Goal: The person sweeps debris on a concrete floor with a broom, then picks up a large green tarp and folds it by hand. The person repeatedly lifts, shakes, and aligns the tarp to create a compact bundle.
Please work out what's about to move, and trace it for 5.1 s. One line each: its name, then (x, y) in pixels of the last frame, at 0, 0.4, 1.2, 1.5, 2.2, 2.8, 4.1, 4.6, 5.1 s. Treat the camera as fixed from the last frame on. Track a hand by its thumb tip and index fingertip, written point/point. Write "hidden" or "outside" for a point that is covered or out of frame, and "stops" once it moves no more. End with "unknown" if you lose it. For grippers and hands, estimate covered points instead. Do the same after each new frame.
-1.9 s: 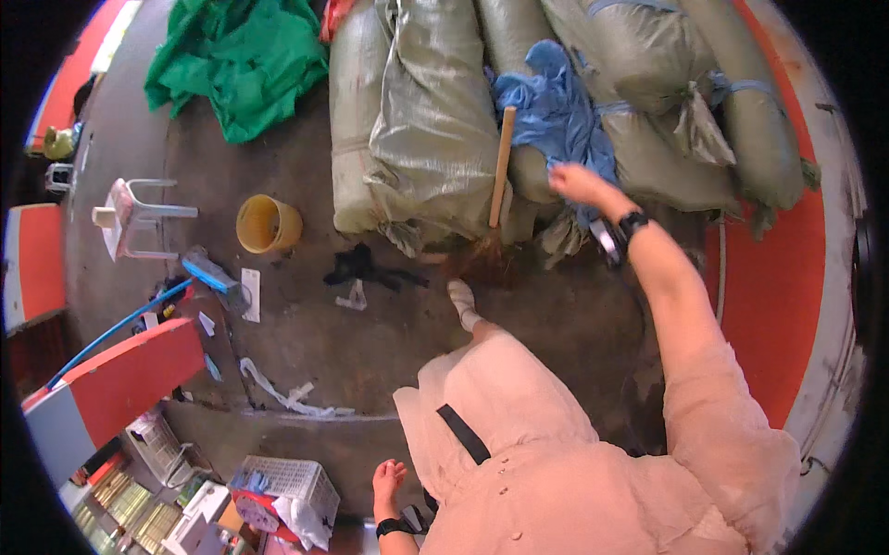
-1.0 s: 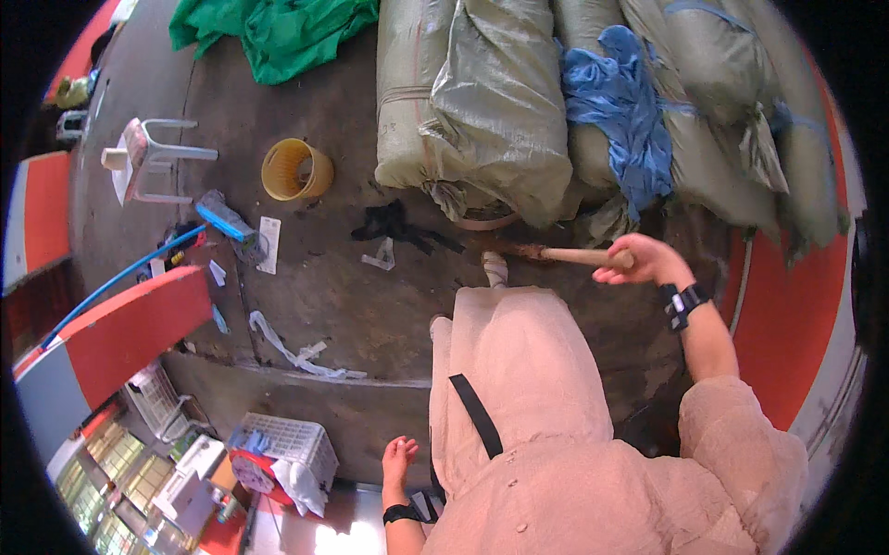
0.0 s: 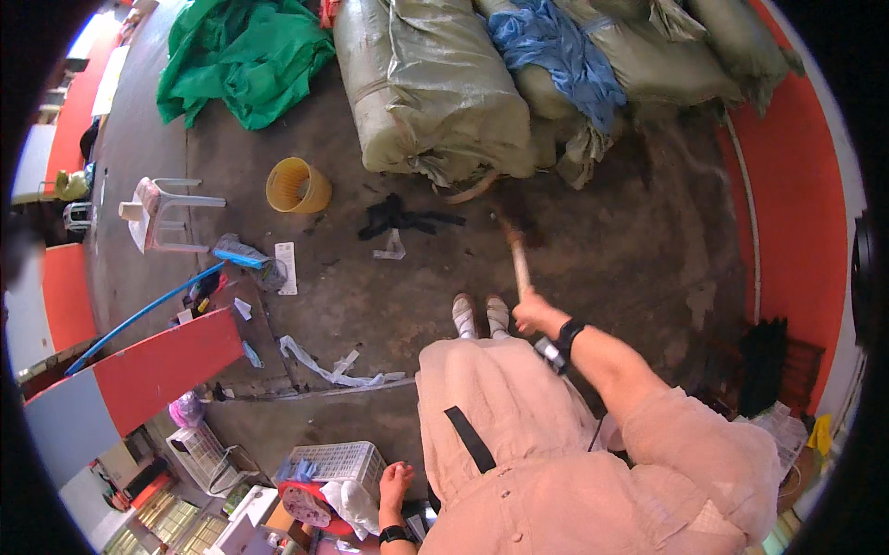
straw broom with wooden handle: (518, 255) (445, 279) (388, 281) (358, 248) (423, 343) (459, 381) (331, 383) (242, 389) (246, 427)
black rag: (397, 218) (363, 233) (304, 268) (302, 263) (309, 293) stops
long white plastic strip: (329, 372) (329, 372) (329, 372) (329, 372) (329, 372) (329, 372) (329, 372) (276, 349) (280, 300)
curved cardboard strip: (474, 190) (353, 179) (349, 184) (349, 184) (349, 184) (349, 184) hidden hidden hidden
left hand: (401, 455)/(405, 452) (354, 451)/(359, 450) (335, 472)/(341, 469) (378, 481)/(385, 476) (578, 388)/(580, 379) (683, 278)/(682, 268) (607, 330)/(614, 320) (509, 437)/(514, 427) (421, 477)/(426, 469)
right hand: (533, 306)/(533, 293) (503, 361)/(499, 333) (441, 331)/(439, 321) (379, 277)/(381, 272) (431, 263)/(428, 268) (425, 346)/(425, 350) (316, 346)/(316, 346) (254, 386)/(250, 382) (220, 412)/(224, 409)

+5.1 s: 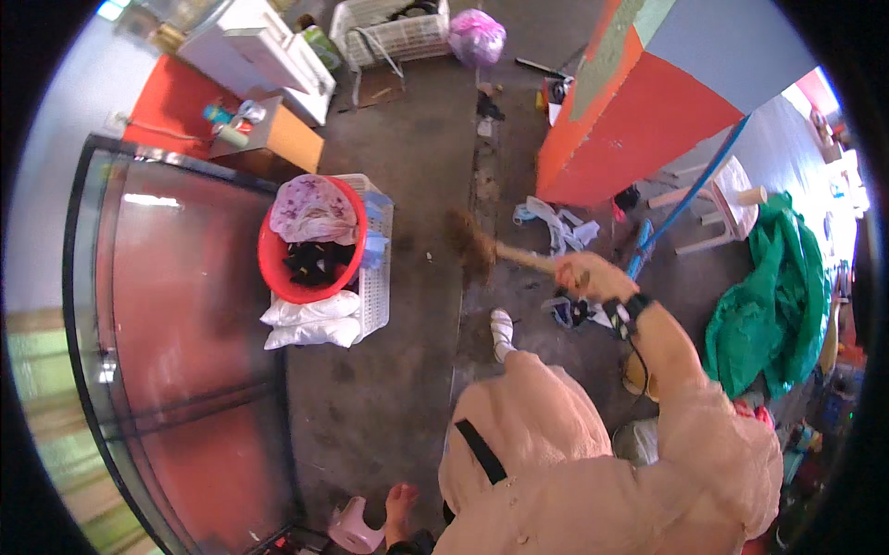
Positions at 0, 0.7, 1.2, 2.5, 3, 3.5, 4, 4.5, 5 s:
straw broom with wooden handle: (503, 251) (577, 287) (614, 400) (679, 332) (696, 280) (580, 296) (658, 263) (658, 275) (717, 339)
blue push broom: (699, 183) (699, 183) (699, 183) (821, 246) (802, 254) (781, 272) (723, 228) (758, 251) (736, 219)
light blue face mask: (525, 212) (525, 212) (525, 212) (525, 212) (525, 212) (525, 212) (611, 230) (612, 231) hidden
left hand: (403, 481)/(409, 480) (407, 229)/(404, 225) (708, 172)/(697, 158) unknown
right hand: (559, 260)/(558, 266) (590, 341)/(585, 333) (550, 457)/(555, 450) (643, 362)/(643, 361) (666, 336)/(664, 328) (578, 347)/(578, 338) (660, 301)/(658, 302) (655, 319)/(656, 313) (694, 380)/(694, 373)

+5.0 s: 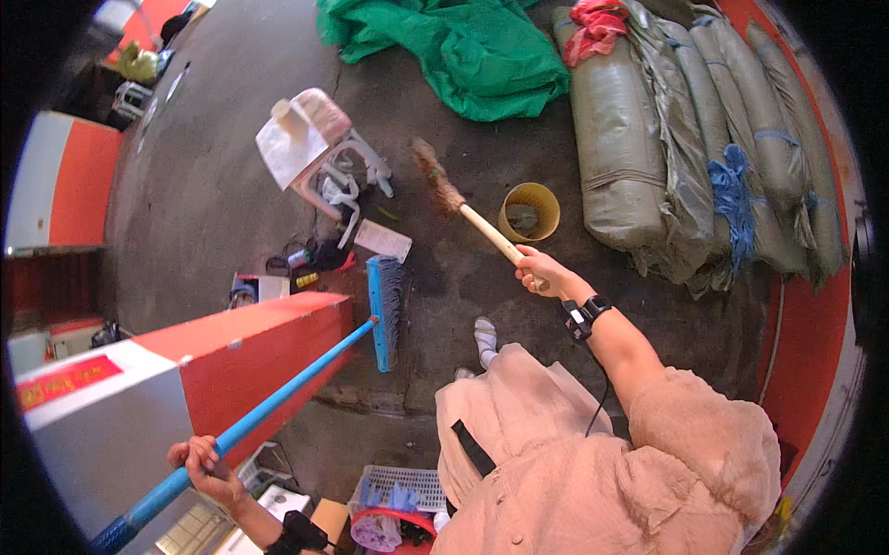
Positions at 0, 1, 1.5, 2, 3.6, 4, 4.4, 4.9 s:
straw broom with wooden handle: (467, 211) (419, 167) (362, 181) (328, 156) hidden hidden hidden hidden
blue push broom: (292, 386) (281, 326) (283, 326) (274, 277) stops
large green tarp: (458, 49) (458, 49) (458, 49) (458, 49) (458, 49) outside outside outside
left hand: (192, 446)/(188, 443) (213, 348)/(224, 349) (214, 366)/(239, 362) (227, 354)/(239, 356) (191, 41)/(193, 42) outside outside outside
right hand: (519, 263)/(513, 246) (442, 192)/(444, 190) (302, 212)/(307, 229) (457, 69)/(456, 76) outside outside outside/(320, 1) outside

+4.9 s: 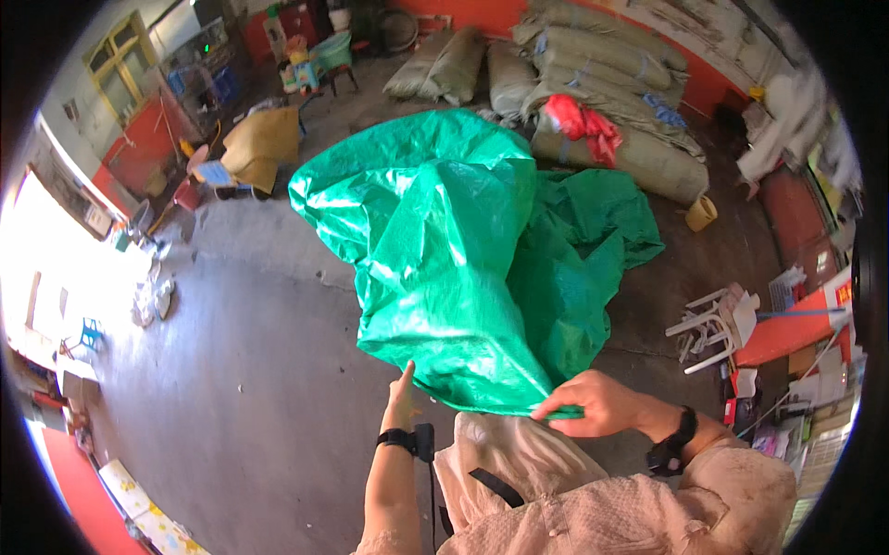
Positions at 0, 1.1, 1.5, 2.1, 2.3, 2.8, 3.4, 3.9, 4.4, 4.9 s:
large green tarp: (465, 257) (551, 547) outside outside outside (397, 548) outside outside outside outside
left hand: (409, 365)/(418, 376) outside outside outside unknown
right hand: (555, 426)/(539, 416) outside (585, 502)/(546, 505) unknown

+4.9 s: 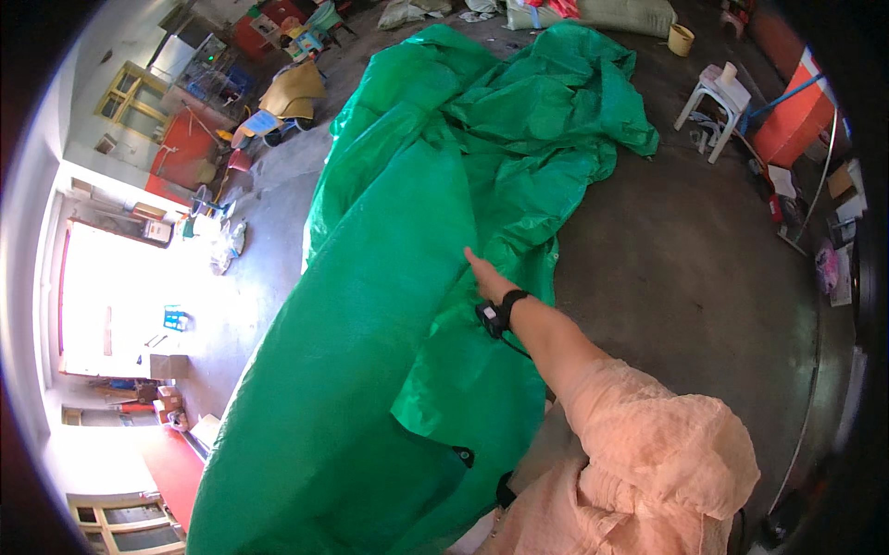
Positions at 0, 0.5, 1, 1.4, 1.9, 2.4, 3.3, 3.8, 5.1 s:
large green tarp: (417, 271) (388, 310) (435, 226) (448, 198) (468, 161) (568, 65) (559, 100) (590, 33) (623, 66)
left hand: outside/(208, 552) outside/(244, 547) (356, 323)/(350, 328) (288, 311)/(307, 308) (241, 336)/(227, 331) (614, 150)/(596, 139) (593, 161)/(589, 159) (636, 137)/(630, 139) (655, 89)/(636, 92)
right hand: (463, 250)/(473, 252) (378, 87)/(378, 94) (323, 110)/(322, 119) (516, 232)/(520, 221) (471, 209)/(467, 214) (551, 112)/(543, 119) (638, 144)/(644, 145) outside outside

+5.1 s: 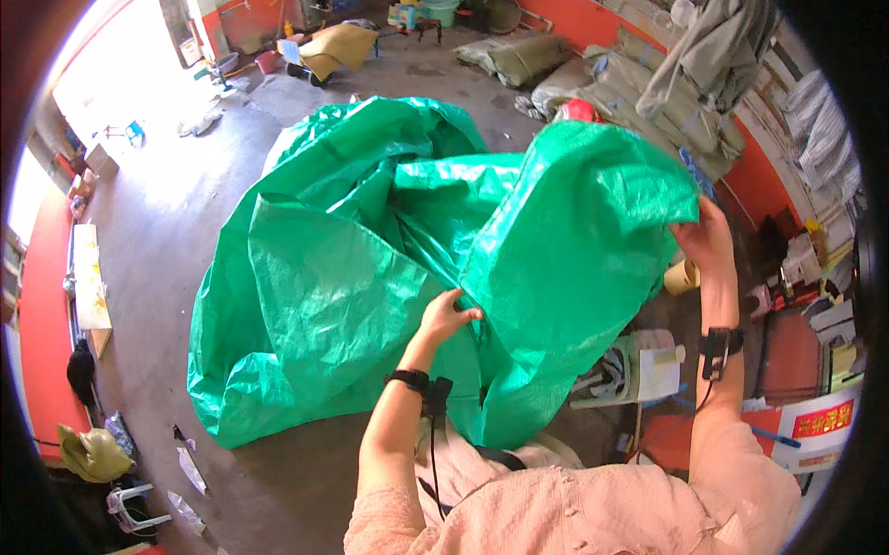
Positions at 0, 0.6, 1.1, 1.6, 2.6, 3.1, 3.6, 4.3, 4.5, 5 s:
large green tarp: (424, 264) (360, 297) (338, 379) (286, 374) (218, 275) (104, 304) (257, 359) (260, 323) (267, 307) (240, 278)
left hand: (483, 313)/(467, 295) (354, 404)/(328, 404) outside outside unknown
right hand: (695, 192)/(683, 185) (580, 212)/(589, 183) (420, 492)/(415, 468) (476, 331)/(462, 325) (322, 257)/(318, 240) (277, 37)/(280, 16) (230, 447)/(235, 445) (321, 326)/(319, 337) (312, 299)/(302, 308) (321, 251)/(318, 251)

